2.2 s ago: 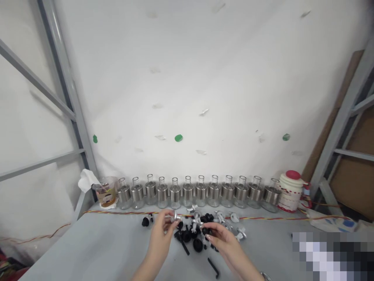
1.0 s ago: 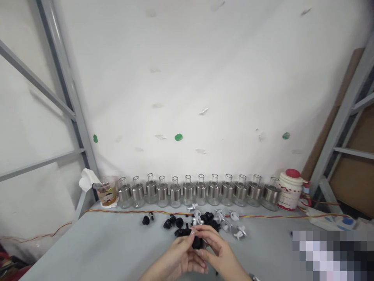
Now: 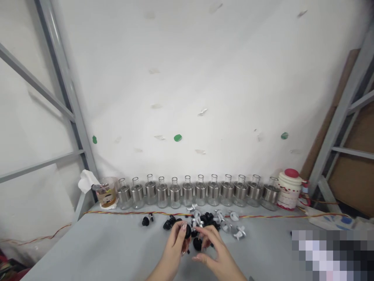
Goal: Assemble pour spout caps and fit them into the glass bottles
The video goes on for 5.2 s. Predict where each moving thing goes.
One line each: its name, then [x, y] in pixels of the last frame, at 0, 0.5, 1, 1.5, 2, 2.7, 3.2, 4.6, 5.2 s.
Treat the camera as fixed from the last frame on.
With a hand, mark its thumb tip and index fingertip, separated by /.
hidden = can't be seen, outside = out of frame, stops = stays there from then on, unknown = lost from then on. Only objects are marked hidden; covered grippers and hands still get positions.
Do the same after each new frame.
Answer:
black rubber stopper: [187, 231] [191, 238] [198, 243] [196, 243] [197, 243] [196, 241] [197, 247] [187, 231] [186, 232]
left hand: [184, 225]/[187, 227] [187, 226]/[196, 232] [195, 236]/[201, 237] [194, 236]/[198, 238] [197, 243]/[201, 240] [196, 235]/[201, 239] [195, 238]/[196, 243] [185, 225]/[191, 227] [194, 232]/[191, 231]
right hand: [195, 254]/[194, 229] [200, 242]/[203, 256] [201, 236]/[197, 244] [201, 240]/[197, 253] [197, 247]/[196, 247] [198, 240]/[193, 243] [197, 242]/[191, 242] [209, 240]/[206, 241] [208, 244]/[202, 243]

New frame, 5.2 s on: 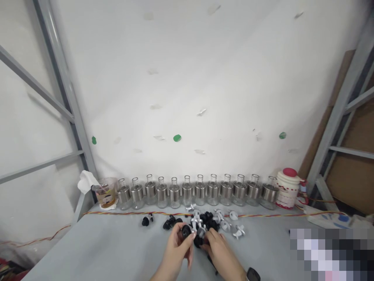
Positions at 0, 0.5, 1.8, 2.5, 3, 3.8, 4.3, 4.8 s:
silver pour spout: [192, 232] [186, 228] [191, 247] [192, 246] [184, 226] [185, 231] [187, 238] [189, 244]
black rubber stopper: [186, 232] [181, 227] [185, 250] [185, 245] [179, 231] [183, 243] [180, 242] [182, 245]
black plastic lever: [218, 243] [218, 243] [218, 243] [218, 243] [218, 243] [217, 240] [209, 238] [202, 242]
left hand: [194, 231]/[191, 231] [181, 220]/[191, 225] [190, 239]/[195, 232] [194, 244]/[194, 229] [191, 229]/[185, 219] [192, 234]/[189, 232] [196, 237]/[190, 239] [202, 249]/[196, 243]
right hand: [207, 244]/[202, 242] [210, 223]/[212, 230] [199, 248]/[195, 243] [197, 257]/[198, 233] [216, 226]/[218, 226] [218, 239]/[218, 239] [210, 233]/[209, 235] [203, 237]/[203, 244]

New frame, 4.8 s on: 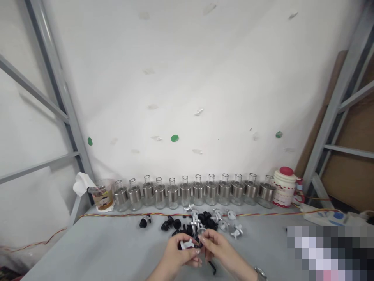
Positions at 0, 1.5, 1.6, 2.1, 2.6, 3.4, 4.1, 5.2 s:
silver pour spout: [186, 245] [195, 248] [196, 249] [196, 249] [189, 255] [166, 239] [152, 228] [152, 228]
black rubber stopper: [179, 246] hidden hidden hidden hidden hidden [146, 231] [146, 231]
black rubber stopper: [199, 242] [199, 242] [199, 242] [199, 242] [199, 242] [199, 242] [201, 239] [201, 234]
left hand: [200, 249]/[194, 244] [192, 242]/[194, 255] [193, 242]/[194, 254] [193, 242]/[193, 255] [189, 235]/[191, 244] [164, 220]/[160, 224] [184, 238]/[179, 229] [191, 244]/[198, 227]
right hand: [200, 238]/[201, 244] [200, 243]/[197, 252] [200, 243]/[198, 254] [200, 243]/[200, 254] [198, 245]/[198, 258] [204, 234]/[203, 236] [203, 243]/[199, 239] [204, 228]/[204, 231]

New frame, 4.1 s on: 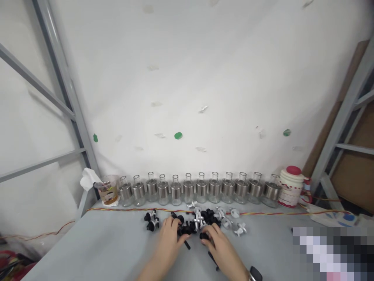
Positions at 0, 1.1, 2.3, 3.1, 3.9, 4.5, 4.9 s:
black rubber stopper: [204, 236] [205, 230] [197, 242] [196, 233] [191, 231] hidden hidden
silver pour spout: hidden [197, 239] hidden [194, 229] [197, 234] [194, 244] [201, 240]
left hand: [187, 234]/[182, 225] [193, 240]/[201, 224] [195, 227]/[198, 241] [201, 240]/[198, 223] [194, 233]/[194, 227] [206, 256]/[202, 229] [200, 251]/[201, 237]
right hand: [206, 239]/[202, 236] [207, 225]/[207, 228] [200, 251]/[195, 243] [202, 246]/[198, 232] [198, 255]/[200, 225] [204, 234]/[205, 240] [204, 227]/[207, 238]

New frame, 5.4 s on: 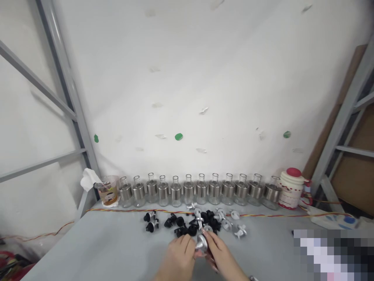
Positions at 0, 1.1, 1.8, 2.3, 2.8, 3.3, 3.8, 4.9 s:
black rubber stopper: hidden [185, 227] [198, 246] [203, 247] [203, 249] [194, 235] hidden [193, 253]
silver pour spout: [201, 244] [185, 222] hidden hidden hidden [199, 236] [185, 227] [200, 248]
left hand: [197, 249]/[196, 253] [186, 229]/[186, 220] [199, 245]/[204, 236] [206, 259]/[205, 230] [204, 247]/[210, 244] [193, 229]/[195, 220] [191, 230]/[187, 221] [210, 259]/[207, 254]
right hand: [203, 230]/[201, 244] [199, 250]/[207, 253] [199, 256]/[205, 254] [199, 258]/[199, 248] [199, 258]/[200, 267] [201, 240]/[203, 244] [223, 229]/[219, 223] [208, 228]/[205, 231]

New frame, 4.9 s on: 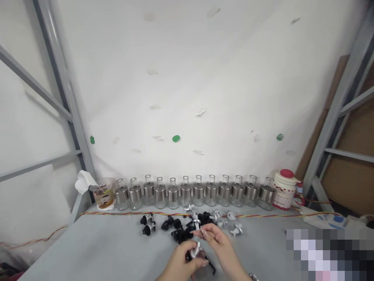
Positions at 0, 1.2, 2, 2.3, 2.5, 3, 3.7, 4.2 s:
black rubber stopper: [189, 255] [188, 253] [180, 242] [180, 243] [182, 245] [186, 250] [183, 246] [188, 254]
silver pour spout: [197, 250] [196, 250] [182, 234] [183, 235] [180, 232] [189, 243] [186, 241] [193, 249]
black plastic lever: [211, 266] [211, 266] [212, 267] [207, 262] [205, 255] [204, 246] [203, 243] [199, 245]
left hand: [206, 262]/[203, 256] [206, 257]/[203, 254] [181, 221]/[186, 234] [183, 223]/[186, 236] [187, 227]/[183, 235] [203, 248]/[196, 247] [200, 248]/[190, 239] [202, 250]/[200, 252]
right hand: [204, 229]/[201, 233] [200, 237]/[196, 238] outside/[209, 265] [211, 264]/[208, 262] [203, 253]/[205, 256] [203, 236]/[206, 243] [206, 233]/[208, 240] [203, 233]/[204, 240]

